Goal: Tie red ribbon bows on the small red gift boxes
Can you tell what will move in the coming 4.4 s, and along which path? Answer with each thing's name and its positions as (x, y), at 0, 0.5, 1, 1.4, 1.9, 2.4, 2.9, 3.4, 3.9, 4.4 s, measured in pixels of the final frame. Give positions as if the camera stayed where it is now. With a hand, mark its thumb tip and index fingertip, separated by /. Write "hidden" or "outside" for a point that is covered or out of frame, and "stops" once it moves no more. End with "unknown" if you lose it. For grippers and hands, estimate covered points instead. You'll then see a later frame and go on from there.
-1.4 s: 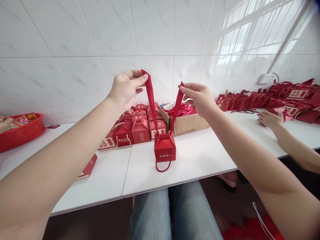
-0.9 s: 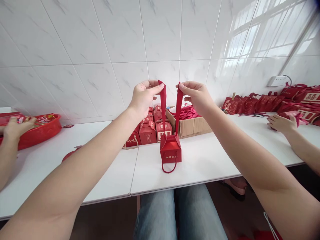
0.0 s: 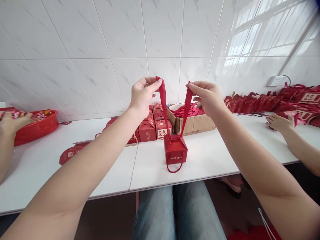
red satin ribbon: (166, 113) (166, 113) (170, 109) (180, 103) (174, 106) (176, 106) (177, 114) (177, 112) (176, 142) (176, 143)
left hand: (163, 82)/(158, 81) (163, 82)/(158, 83) (176, 82)/(170, 83) (185, 85)/(180, 87) (182, 87)/(178, 86) (181, 90)/(176, 91) (170, 95)/(174, 103) (169, 103)/(170, 108) (134, 149)/(133, 152) (134, 150)/(134, 153)
right hand: (188, 84)/(186, 88) (188, 82)/(186, 86) (182, 82)/(181, 86) (182, 81)/(178, 83) (175, 95)/(175, 96) (175, 96)/(176, 103) (182, 111)/(181, 111) (188, 106)/(184, 110) (214, 146)/(217, 149) (215, 151)/(219, 154)

